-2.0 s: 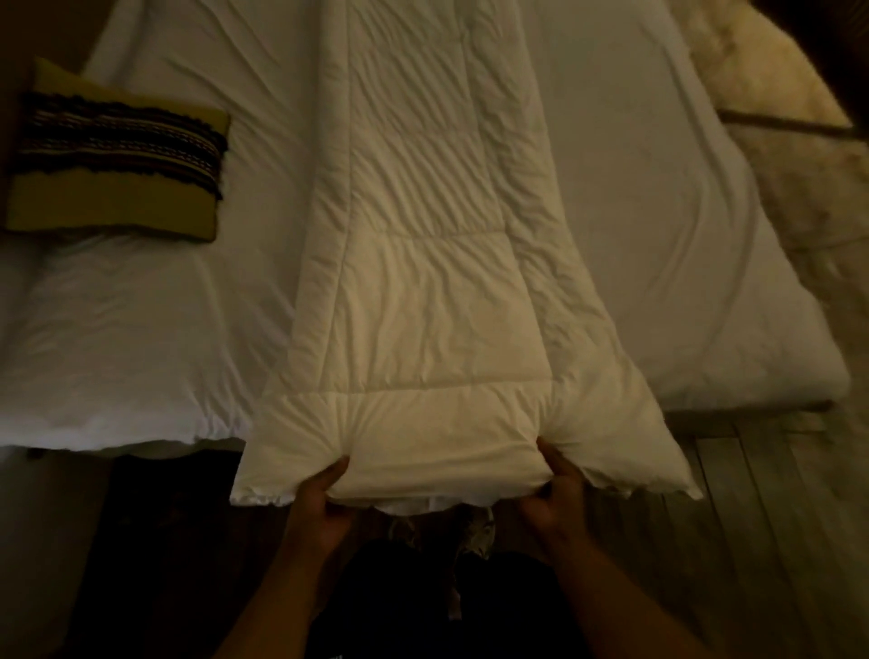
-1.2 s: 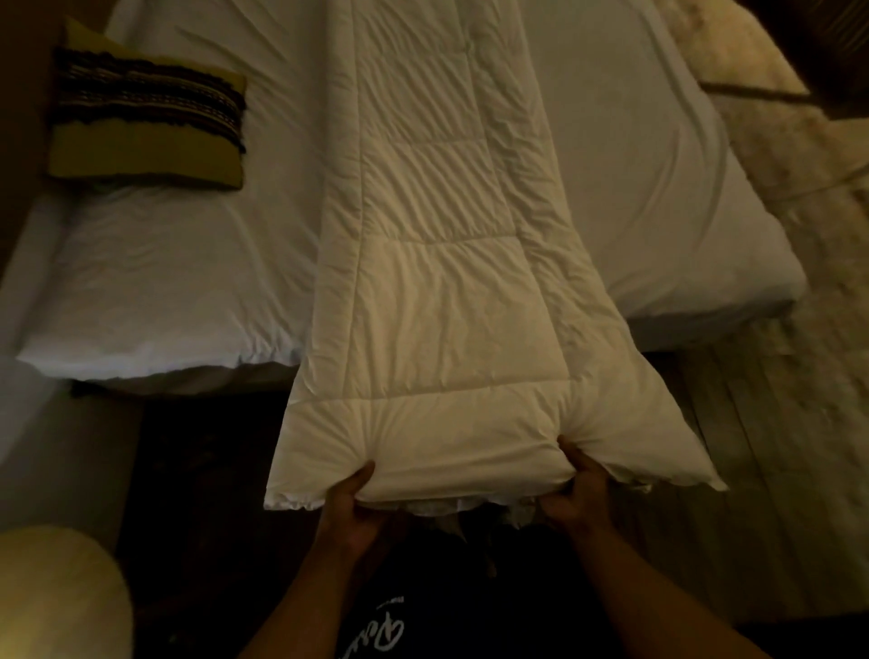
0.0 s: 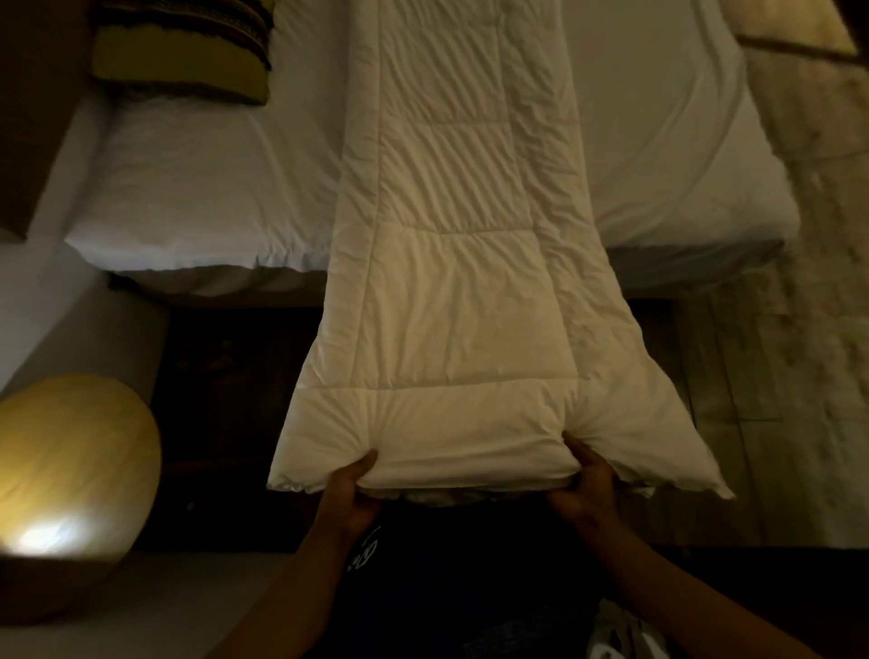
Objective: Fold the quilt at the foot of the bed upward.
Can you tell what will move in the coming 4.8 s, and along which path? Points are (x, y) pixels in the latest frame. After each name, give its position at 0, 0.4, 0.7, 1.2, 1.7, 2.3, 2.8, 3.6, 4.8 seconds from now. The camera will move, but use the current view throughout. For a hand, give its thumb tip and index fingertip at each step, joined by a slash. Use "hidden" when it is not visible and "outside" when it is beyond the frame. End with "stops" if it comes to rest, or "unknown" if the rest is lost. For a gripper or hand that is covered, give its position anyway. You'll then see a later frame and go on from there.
white quilt: (475, 265) (474, 247) (481, 183) (460, 70) (464, 22) (459, 33) (455, 97) (459, 104) (461, 135)
left hand: (386, 449)/(384, 445) (388, 403)/(396, 405) (381, 305)/(375, 302) (371, 152)/(368, 164) (383, 31)/(375, 48) outside/(398, 19) (416, 95)/(408, 77) (414, 96)/(402, 80) (384, 181)/(405, 207)
right hand: (559, 438)/(539, 420) (557, 382)/(542, 381) (559, 298)/(552, 301) (535, 154)/(537, 169) (529, 20)/(540, 41) outside/(504, 12) (508, 82)/(518, 65) (510, 92)/(520, 77) (531, 179)/(504, 205)

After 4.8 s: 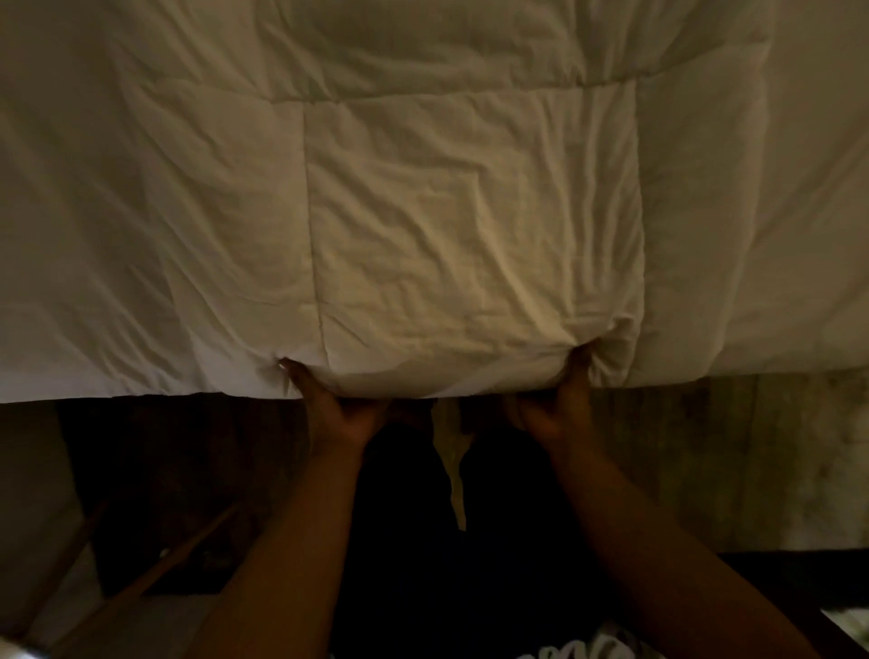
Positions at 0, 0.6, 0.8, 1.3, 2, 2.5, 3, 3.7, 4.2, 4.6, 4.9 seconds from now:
white quilt: (448, 190) (459, 162) (468, 180) (458, 356) (470, 525) (445, 615) (441, 642) (442, 595) (457, 417) (452, 317) (426, 214)
left hand: (294, 352)/(345, 342) (290, 366)/(319, 337) (268, 395)/(302, 354) (263, 629)/(297, 559) outside outside outside outside (186, 598)/(195, 529) (104, 283)/(142, 259) outside
right hand: (584, 336)/(525, 337) (599, 339)/(562, 320) (618, 377)/(583, 346) (607, 602)/(568, 546) outside outside outside outside (612, 573)/(620, 534) (696, 293)/(681, 289) outside

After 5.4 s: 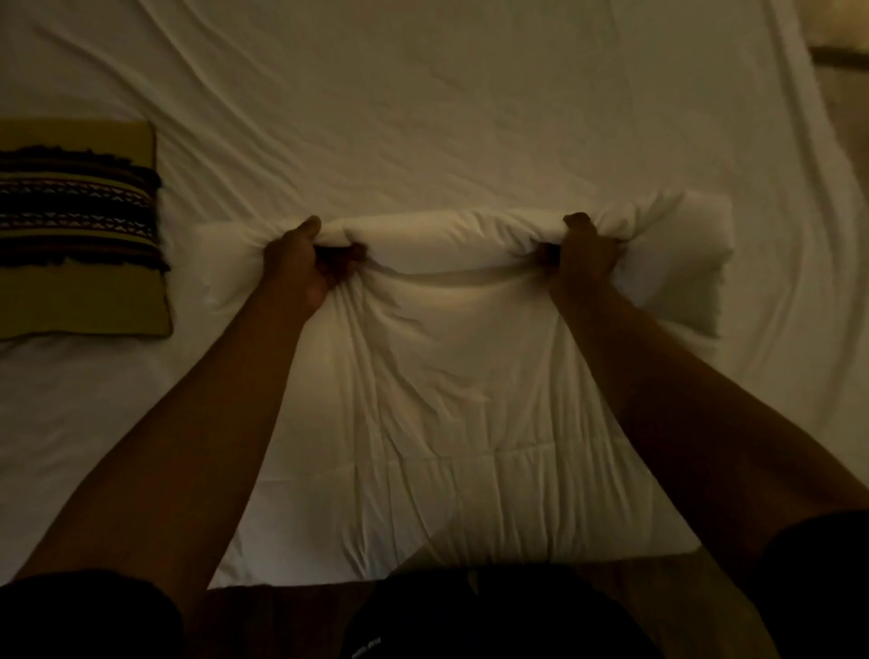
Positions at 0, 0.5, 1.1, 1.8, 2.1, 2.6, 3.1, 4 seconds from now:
white quilt: (462, 387) (467, 373) (459, 360) stops
left hand: (321, 219)/(334, 224) (355, 267)/(339, 231) (360, 262)/(346, 233) (385, 346)/(358, 312) (351, 417)/(329, 380) (368, 396)/(343, 364) (373, 471)/(345, 432) outside
right hand: (562, 213)/(574, 219) (559, 244)/(576, 210) (540, 244)/(557, 217) (478, 341)/(493, 304) (556, 386)/(572, 349) (549, 376)/(570, 344) (560, 432)/(580, 396) (464, 643)/(473, 647)

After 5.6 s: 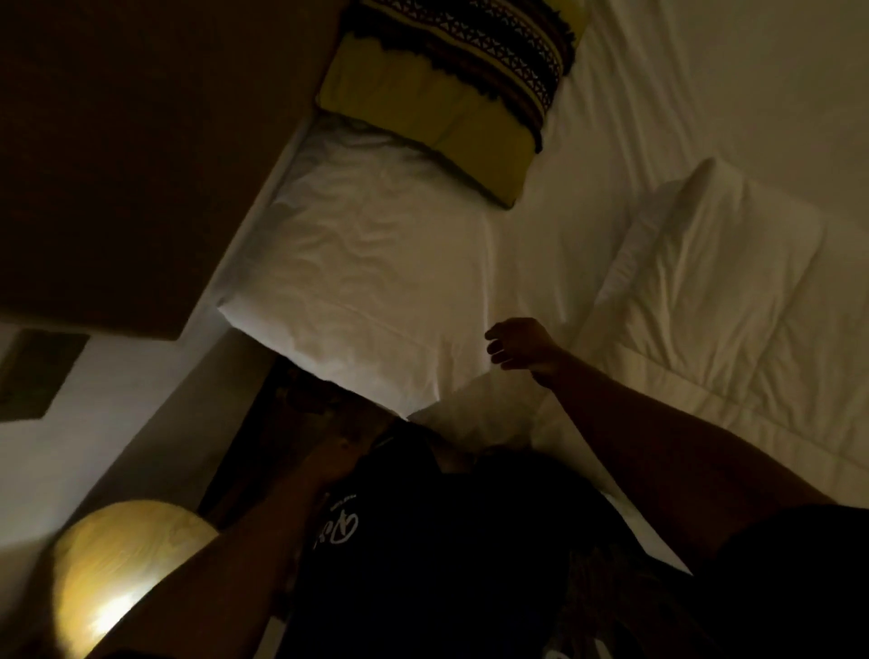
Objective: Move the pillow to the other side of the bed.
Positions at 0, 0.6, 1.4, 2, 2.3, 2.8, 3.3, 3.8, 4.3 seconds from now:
yellow pillow with dark patterned band: (455, 75) (455, 75) (453, 68) (458, 90) (441, 149) (436, 248) (499, 314) (636, 485) (780, 597)
left hand: (352, 423)/(355, 436) (358, 255)/(358, 265) (394, 15)/(349, 17) outside/(366, 11) (365, 41)/(355, 51) (325, 133)/(321, 151) (389, 198)/(362, 234) (633, 414)/(575, 423) outside/(805, 559)
right hand: (496, 338)/(488, 345) (494, 298)/(487, 303) (546, 81)/(535, 121) (556, 90)/(536, 118) (549, 155)/(535, 175) (563, 259)/(548, 272) (639, 419)/(616, 419) outside outside

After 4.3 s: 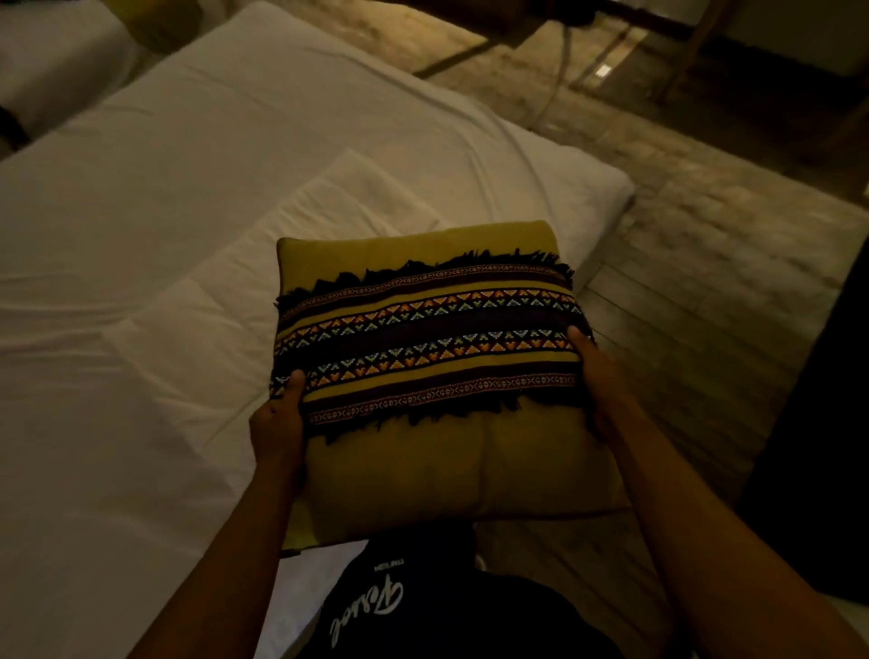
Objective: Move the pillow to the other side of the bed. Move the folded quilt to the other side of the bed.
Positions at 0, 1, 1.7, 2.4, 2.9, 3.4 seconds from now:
white quilt: (258, 292) (258, 292) (258, 292) (258, 292) (258, 292) (302, 270)
yellow pillow with dark patterned band: (437, 380) (506, 212) (506, 232) (513, 213) (516, 201) (516, 201)
left hand: (298, 368)/(307, 405) (432, 147)/(436, 180) (466, 211)/(461, 242) (465, 221)/(467, 222) (326, 318)/(324, 324) (257, 352)/(203, 382)
right hand: (564, 323)/(553, 338) (595, 98)/(597, 130) (563, 126)/(564, 146) (521, 174)/(533, 162) (417, 238)/(431, 229) (380, 215)/(418, 210)

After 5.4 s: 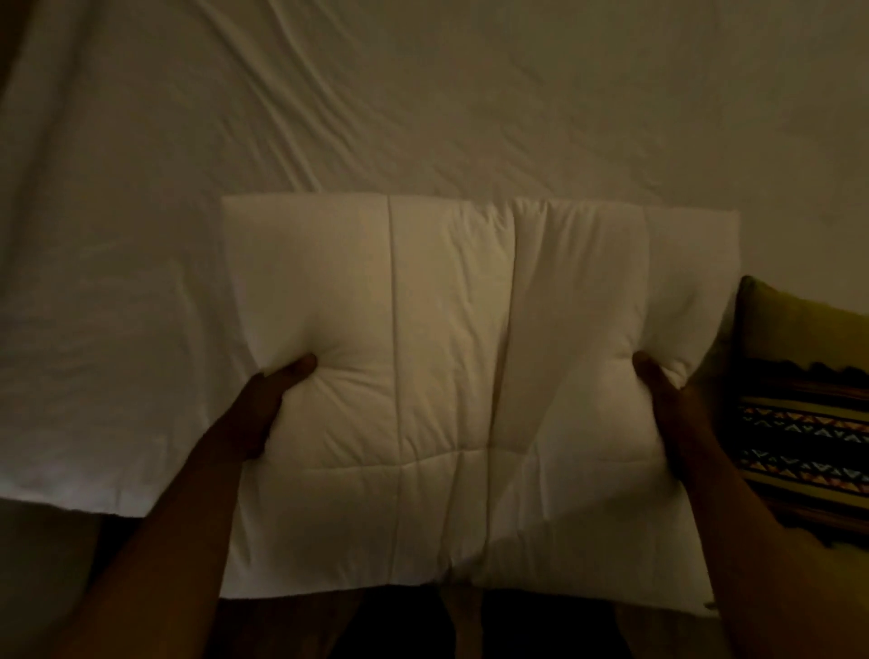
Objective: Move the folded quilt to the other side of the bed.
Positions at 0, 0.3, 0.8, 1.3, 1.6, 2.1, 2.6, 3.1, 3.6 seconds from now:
white quilt: (475, 401) (424, 421) (242, 411) (154, 366) (105, 290) (64, 169) (111, 178) stops
left hand: (314, 353)/(318, 355) (206, 415)/(233, 398) outside outside outside outside outside (97, 329)/(111, 335) (190, 463)/(196, 472)
right hand: (645, 346)/(665, 355) (546, 359)/(556, 359) (216, 331)/(295, 322) (50, 191)/(149, 198) outside/(34, 71) outside (62, 235)/(74, 201) (115, 336)/(108, 284) (255, 448)/(281, 433)

